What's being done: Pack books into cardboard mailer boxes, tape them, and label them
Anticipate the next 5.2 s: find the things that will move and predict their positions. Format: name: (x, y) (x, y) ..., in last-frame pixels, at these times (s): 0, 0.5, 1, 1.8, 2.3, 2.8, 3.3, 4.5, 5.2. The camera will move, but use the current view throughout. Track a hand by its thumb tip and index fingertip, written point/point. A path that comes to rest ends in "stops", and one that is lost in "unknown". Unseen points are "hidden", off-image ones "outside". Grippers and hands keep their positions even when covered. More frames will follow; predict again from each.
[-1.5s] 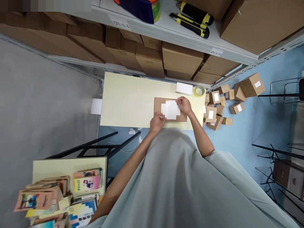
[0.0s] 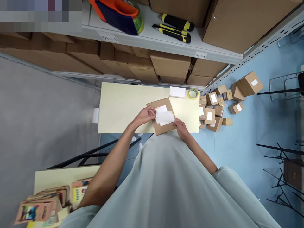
white shipping label: (165, 117) (158, 117) (162, 119) stops
left hand: (156, 117)/(155, 113) (149, 124)/(145, 121) (157, 128)/(151, 126) (156, 128)/(154, 127) stops
right hand: (173, 120)/(174, 123) (169, 110)/(169, 111) (168, 110)/(166, 111) (169, 109)/(166, 111) (168, 108)/(166, 110) (160, 110)/(164, 106) (168, 110)/(166, 107) (167, 113)/(166, 108) (161, 116)/(164, 108)

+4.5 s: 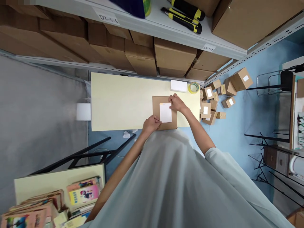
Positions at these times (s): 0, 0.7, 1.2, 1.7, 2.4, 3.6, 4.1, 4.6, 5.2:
taped cardboard mailer box: (164, 113) (164, 113) (164, 113) (164, 113) (164, 113) (164, 113) (164, 113) (164, 115) (172, 119)
left hand: (161, 123)/(159, 121) (161, 123)/(158, 121) (161, 123)/(158, 121) (161, 123)/(159, 121) (161, 123)/(159, 122) (157, 122)/(157, 120) (151, 119)/(149, 118) (156, 129)/(153, 118) (162, 125)/(161, 115)
right hand: (170, 108)/(169, 102) (164, 110)/(167, 102) (172, 111)/(171, 104) (168, 114)/(171, 108) (170, 119)/(172, 114) (160, 116)/(165, 115) (178, 118)/(179, 117) (171, 129)/(172, 124) (184, 118)/(183, 118)

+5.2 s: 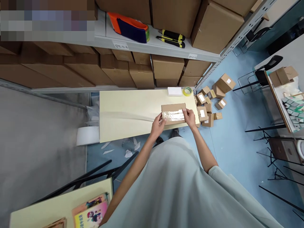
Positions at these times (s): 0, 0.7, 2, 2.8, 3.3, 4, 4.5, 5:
taped cardboard mailer box: (174, 114) (187, 112) (174, 109) (170, 110) (171, 106) (178, 103) (179, 100) (172, 102)
left hand: (166, 118)/(163, 112) (172, 111)/(173, 115) (163, 112)/(158, 108) (158, 113)/(158, 115) (160, 108)/(158, 108) (167, 103)/(165, 102) (172, 100)/(170, 101) (164, 102)/(158, 97)
right hand: (183, 109)/(183, 112) (203, 106)/(201, 106) (187, 103)/(185, 105) (180, 118)/(181, 112) (185, 103)/(184, 106) (190, 103)/(193, 102) (188, 97)/(189, 94) (180, 98)/(182, 94)

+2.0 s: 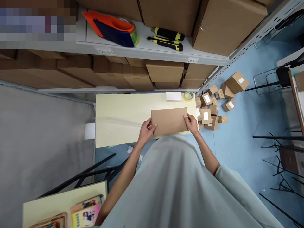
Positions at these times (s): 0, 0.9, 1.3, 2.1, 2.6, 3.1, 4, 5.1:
taped cardboard mailer box: (170, 121) (166, 120) (167, 117) (175, 114) (175, 113) (166, 115) (165, 119) (178, 122)
left hand: (157, 125)/(153, 118) (152, 125)/(153, 124) (154, 120)/(153, 118) (160, 117)/(160, 114) (166, 115)/(165, 113) (157, 117)/(151, 108) (159, 128)/(152, 116) (176, 121)/(168, 122)
right hand: (184, 116)/(184, 115) (175, 131)/(178, 122) (182, 115)/(182, 117) (189, 114)/(194, 111) (184, 113)/(188, 106) (176, 113)/(180, 105) (174, 125)/(179, 116) (188, 115)/(184, 118)

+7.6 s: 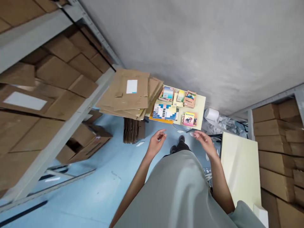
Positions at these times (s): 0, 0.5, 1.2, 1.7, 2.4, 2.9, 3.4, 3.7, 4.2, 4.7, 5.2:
small yellow and pink book: (190, 119) (190, 119) (188, 120) (187, 125) (209, 149) (233, 180) (251, 192) (255, 185) (258, 177) (258, 185) (266, 192)
left hand: (166, 135)/(167, 131) (163, 117)/(163, 115) (186, 122)/(185, 122) (183, 123)/(183, 124) (208, 143)/(207, 143) (240, 181)/(233, 174) (259, 196)/(249, 186) (263, 185)/(252, 177) (273, 178)/(264, 175) (275, 191)/(266, 185) (278, 200)/(267, 189)
right hand: (196, 135)/(194, 132) (187, 110)/(185, 110) (190, 120)/(191, 121) (190, 124)/(190, 125) (214, 155)/(210, 155) (240, 194)/(234, 191) (262, 209)/(255, 203) (269, 201)/(261, 196) (266, 183)/(256, 179) (266, 189)/(257, 185) (278, 204)/(269, 201)

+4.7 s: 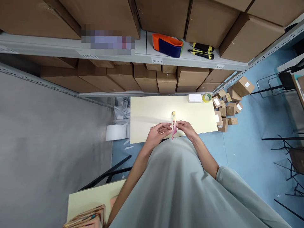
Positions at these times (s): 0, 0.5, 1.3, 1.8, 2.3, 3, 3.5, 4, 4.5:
small yellow and pink book: (174, 126) (179, 117) (187, 115) (188, 118) (186, 119) (181, 117) stops
left hand: (173, 131)/(171, 126) (180, 120)/(175, 117) (184, 118)/(181, 118) (192, 121)/(187, 120) (188, 122)/(183, 120) (177, 117)/(175, 118) (174, 117)/(171, 118) stops
right hand: (175, 124)/(174, 125) (183, 124)/(183, 122) (189, 117)/(190, 113) (188, 117)/(187, 116) (187, 127)/(187, 122) (188, 118)/(183, 119) (191, 116)/(187, 116) (192, 114)/(192, 117) (190, 116)/(190, 118)

